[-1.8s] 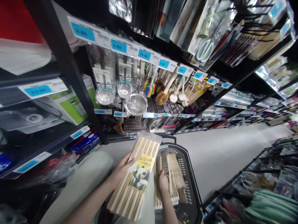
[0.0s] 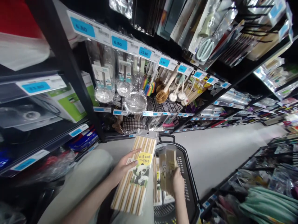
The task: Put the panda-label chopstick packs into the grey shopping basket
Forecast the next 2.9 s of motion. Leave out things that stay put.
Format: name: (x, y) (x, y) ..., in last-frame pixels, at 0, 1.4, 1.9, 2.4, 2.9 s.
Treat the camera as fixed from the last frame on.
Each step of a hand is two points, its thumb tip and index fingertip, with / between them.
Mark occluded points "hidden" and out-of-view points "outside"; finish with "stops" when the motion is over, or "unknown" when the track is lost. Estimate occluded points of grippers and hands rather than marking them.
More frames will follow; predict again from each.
panda-label chopstick pack: (136, 174) (168, 177) (160, 173) (158, 172) (158, 170)
panda-label chopstick pack: (169, 169) (160, 163) hidden hidden hidden
left hand: (138, 160)/(140, 150) (141, 167)/(147, 157) (136, 156)/(136, 155) stops
right hand: (176, 174)/(176, 171) (175, 177)/(173, 173) (164, 174)/(162, 170) (152, 173)/(159, 162) (152, 175)/(159, 163)

